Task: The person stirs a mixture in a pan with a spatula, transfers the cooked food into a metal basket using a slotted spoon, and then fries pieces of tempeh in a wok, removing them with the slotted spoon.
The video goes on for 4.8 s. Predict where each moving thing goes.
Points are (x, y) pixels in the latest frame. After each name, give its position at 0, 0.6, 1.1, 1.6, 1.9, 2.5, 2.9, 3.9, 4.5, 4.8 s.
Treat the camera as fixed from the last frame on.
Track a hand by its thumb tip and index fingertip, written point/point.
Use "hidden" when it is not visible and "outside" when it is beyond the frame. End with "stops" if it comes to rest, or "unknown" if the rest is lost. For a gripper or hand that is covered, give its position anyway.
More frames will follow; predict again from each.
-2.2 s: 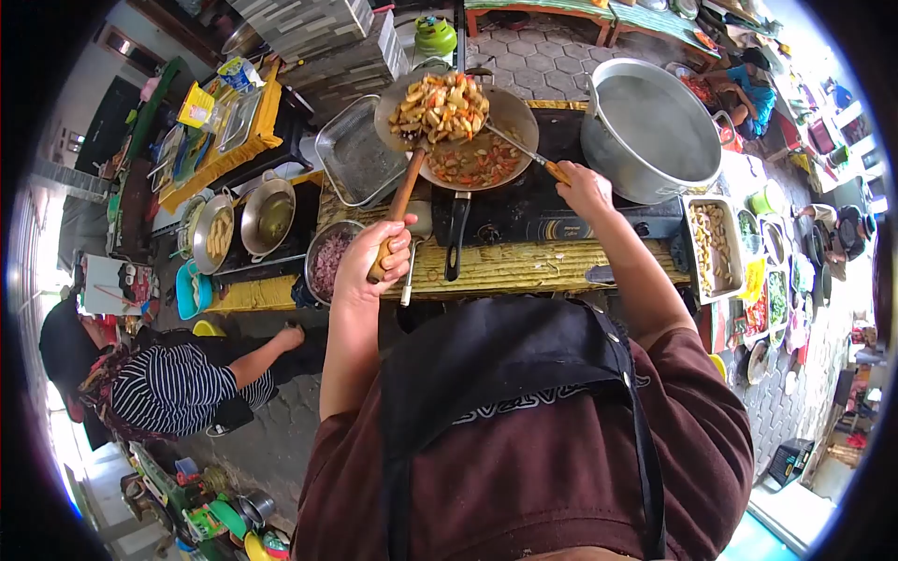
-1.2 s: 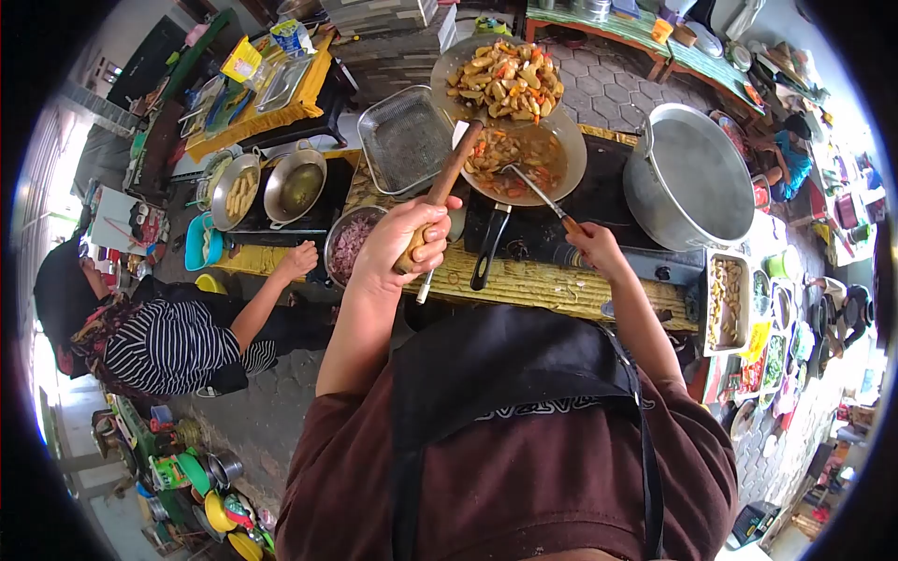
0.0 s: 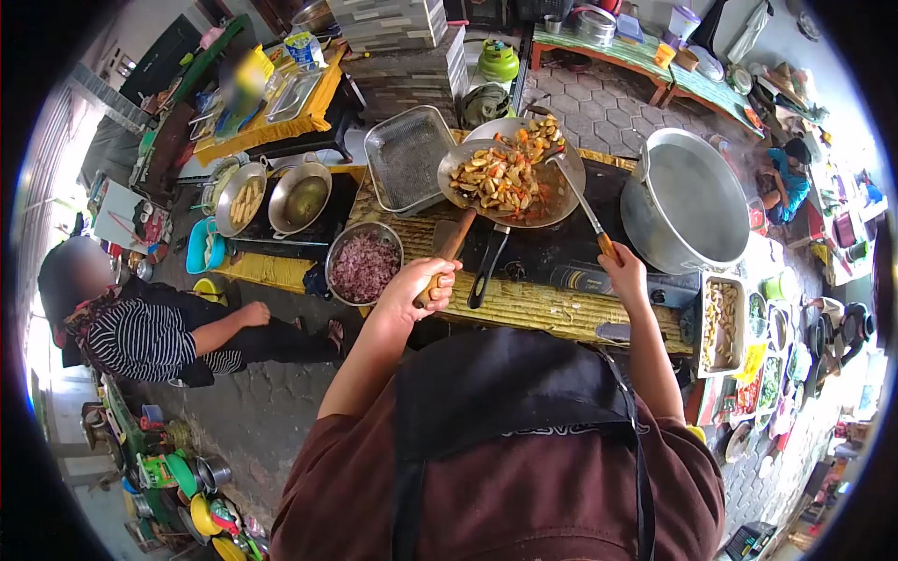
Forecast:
large slotted spoon with wooden handle: (473, 210) (456, 209) (445, 181) (450, 168) (454, 168) (467, 150) (470, 172) (489, 204) (458, 196) (441, 223)
metal spatula with orange handle: (579, 196) (588, 191) (558, 194) (537, 197) (589, 185) (565, 224) (533, 211) (572, 211) (563, 223) (557, 223)
left hand: (449, 265)/(458, 266) (453, 256)/(448, 264) (438, 249)/(444, 250) (439, 239)/(448, 239) (440, 237)/(452, 235) (434, 228)/(449, 224) (437, 246)/(453, 243) (443, 249)/(455, 256) (441, 254)/(452, 254) (461, 270)/(455, 276)
right hand: (604, 259)/(611, 245) (611, 245)/(616, 221) (578, 239)/(580, 211) (589, 241)/(580, 213) (621, 229)/(618, 208) (611, 260)/(610, 262) (558, 255)/(558, 255) (602, 281)/(612, 260) (574, 270)/(576, 249) (557, 264)/(557, 236)

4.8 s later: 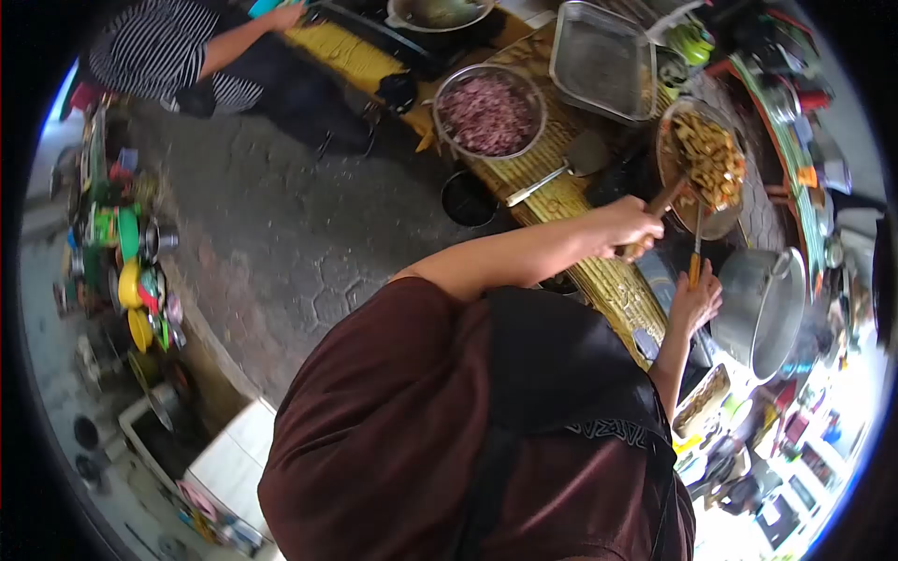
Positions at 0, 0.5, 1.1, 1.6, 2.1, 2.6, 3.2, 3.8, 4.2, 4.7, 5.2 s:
large slotted spoon with wooden handle: (683, 180) (682, 185) (692, 145) (683, 136) (679, 113) (682, 107) (676, 101) (711, 124) (708, 176) (732, 200) (765, 186)
metal spatula with orange handle: (697, 236) (696, 242) (705, 213) stops
small rectangular wire mesh basket: outside outside outside outside outside outside outside outside (583, 13) (585, 62) (554, 51)
left hand: (664, 233)/(653, 232) (668, 246)/(672, 241) (643, 187)/(640, 197) outside outside outside outside outside (520, 17)/(525, 12) (527, 68)/(527, 62) (501, 75)/(504, 72)
right hand: (689, 276)/(710, 259) (683, 206)/(667, 203) (669, 169)/(666, 176) (662, 163)/(658, 173) (656, 136)/(653, 143) (657, 120)/(651, 127) (650, 110)/(646, 118) (673, 134)/(672, 141) (676, 207)/(677, 211) (700, 236)/(700, 239) (729, 225)/(727, 220)

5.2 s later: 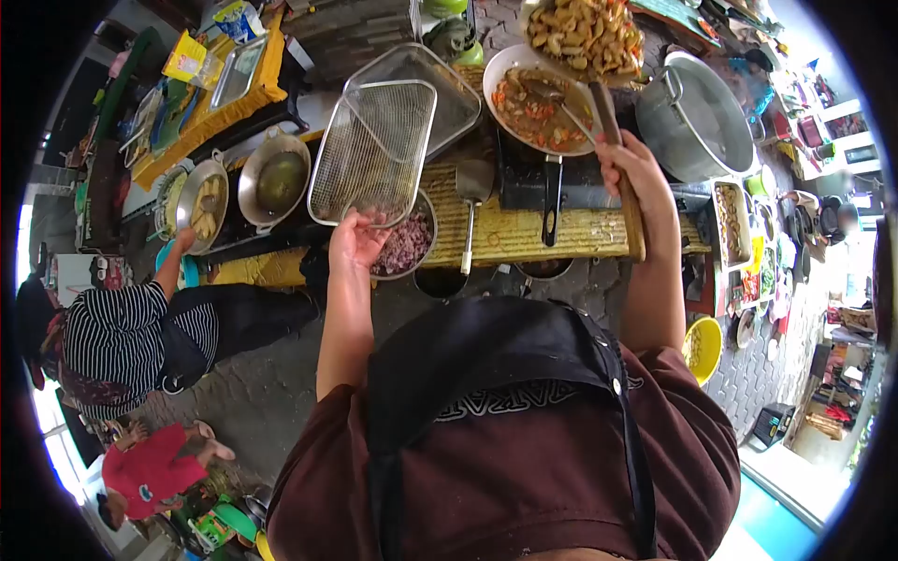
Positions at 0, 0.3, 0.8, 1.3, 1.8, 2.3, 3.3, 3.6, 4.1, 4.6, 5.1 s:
large slotted spoon with wooden handle: (598, 84) (559, 134) (561, 133) (582, 113) (591, 99) (593, 99) (573, 56) (585, 46) (620, 76) (587, 78) (592, 79)
small rectangular wire mesh basket: (373, 153) (355, 174) (352, 186) (395, 148) (417, 111) (422, 109) (507, 64) (519, 72) (424, 73) (398, 114) (406, 115)
left hand: (364, 218)/(363, 212) (342, 236)/(337, 222) (329, 246)/(324, 226) (346, 197)/(343, 188) (375, 158)/(362, 150) (386, 153)/(369, 147) (451, 65)/(449, 70) (456, 82)/(455, 80) (389, 116)/(383, 112) (392, 146)/(378, 151) (407, 148)/(392, 154)
right hand: (605, 149)/(600, 144) (574, 169)/(577, 178) (570, 167)/(568, 174) (590, 167)/(591, 167) (608, 164)/(607, 159) (609, 168)/(610, 162) (616, 145)/(621, 122) (634, 145)/(640, 118) (633, 141)/(642, 124) (620, 139)/(625, 120) (626, 136)/(625, 112)

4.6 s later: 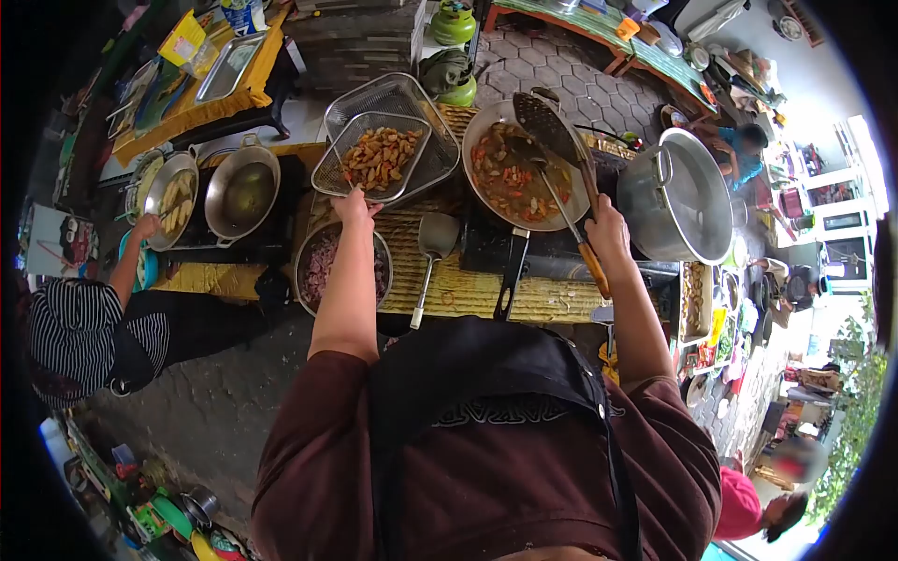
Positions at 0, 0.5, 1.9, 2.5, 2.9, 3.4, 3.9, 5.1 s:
large slotted spoon with wooden handle: (575, 151) (580, 153) (599, 177) (571, 159) (563, 166) (564, 184) (604, 164) (545, 218)
metal spatula with orange handle: (558, 203) (558, 203) (547, 208) (475, 215) (435, 205) (457, 189) (460, 183) (467, 211)
small rectangular wire mesh basket: (372, 156) (379, 158) (388, 165) stops
left hand: (360, 189)/(345, 190) (374, 193)/(359, 195) (573, 252)/(567, 256) (432, 292)/(418, 282) (380, 321)/(367, 308) (416, 269)/(397, 261) (425, 241)/(409, 228) (443, 276)/(426, 282)
right hand: (596, 221)/(605, 201) (602, 219)/(607, 193) (613, 240)/(623, 226) (587, 216)/(590, 192) (590, 219)/(589, 189) (626, 244)/(613, 209) (613, 228)/(622, 214) (559, 252)/(561, 262)

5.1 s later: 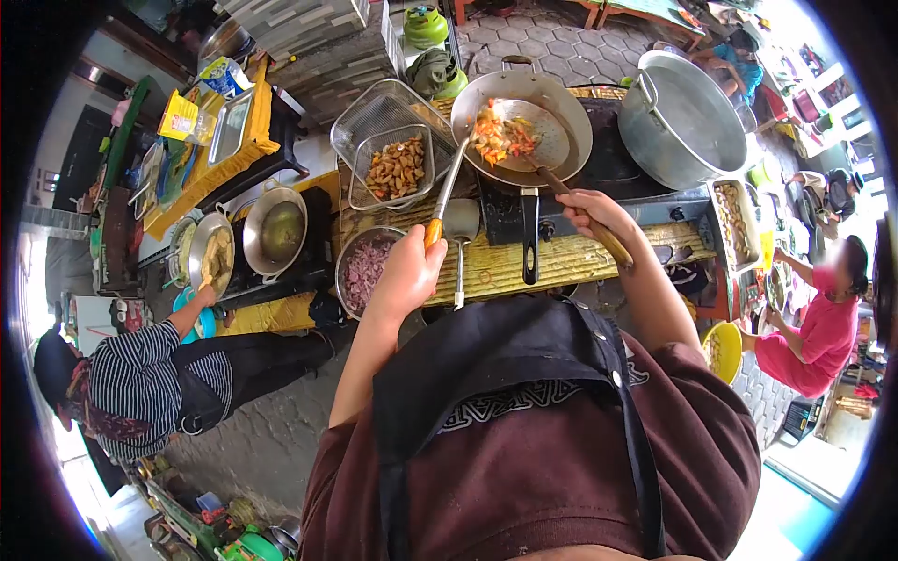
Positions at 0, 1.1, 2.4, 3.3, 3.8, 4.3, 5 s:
large slotted spoon with wooden handle: (539, 168) (543, 152) (569, 157) (560, 150) (563, 153) (538, 164) (560, 157)
metal spatula with orange handle: (452, 178) (473, 167) (472, 178) (455, 164) (478, 168) (471, 174) (472, 181)
left hand: (446, 242)/(434, 252) (475, 221)/(465, 230) (465, 237)/(454, 244) (458, 220)/(444, 228) (478, 226)/(467, 231) (469, 243)/(458, 248) (467, 252)/(455, 257)
right hand: (563, 197)/(569, 207) (542, 190)/(547, 195) (593, 196)/(604, 201) (573, 189)/(581, 197) (560, 189)/(568, 196) (551, 183)/(558, 193) (586, 197)/(595, 200)

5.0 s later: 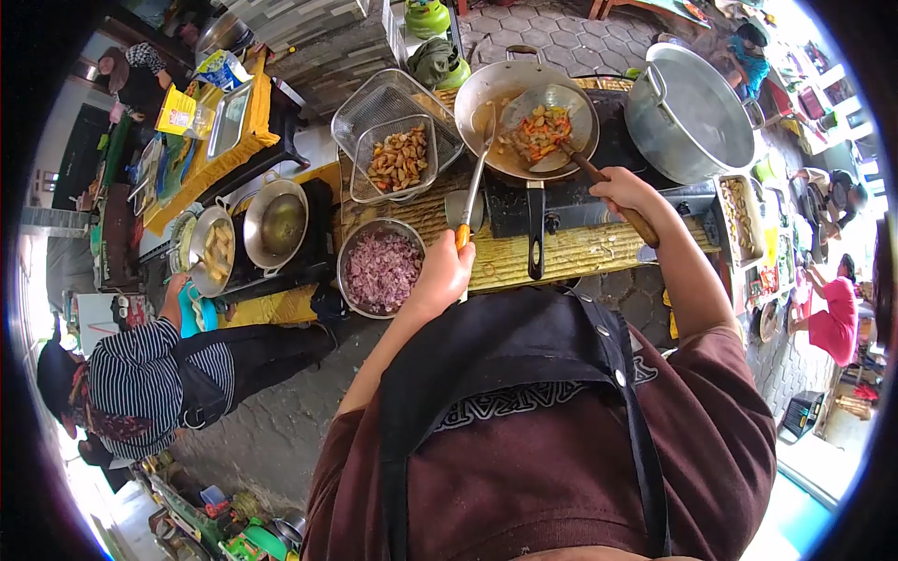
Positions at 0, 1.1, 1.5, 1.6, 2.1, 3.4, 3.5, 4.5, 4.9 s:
large slotted spoon with wooden handle: (567, 150) (567, 137) (591, 129) (586, 135) (543, 154) (517, 157) (518, 156) (513, 163) (508, 156)
metal spatula with orange handle: (477, 174) (462, 152) (467, 154) (470, 160) (454, 173) (531, 140) (530, 142) (610, 160) (610, 162)
left hand: (472, 246)/(460, 251) (466, 216)/(455, 224) (465, 210)/(452, 215) (468, 215)/(455, 220) (457, 233)/(447, 242) (521, 195)/(521, 192) (518, 191)/(518, 187) (501, 203)/(499, 212) (485, 148)/(482, 171)
right hand: (593, 191)/(603, 194) (594, 177)/(600, 183) (629, 171)/(630, 168) (631, 173)/(628, 167) (587, 185)/(594, 189) (517, 169)/(515, 179) (519, 166)/(515, 175) (611, 181)/(609, 189) (615, 186)/(611, 188)

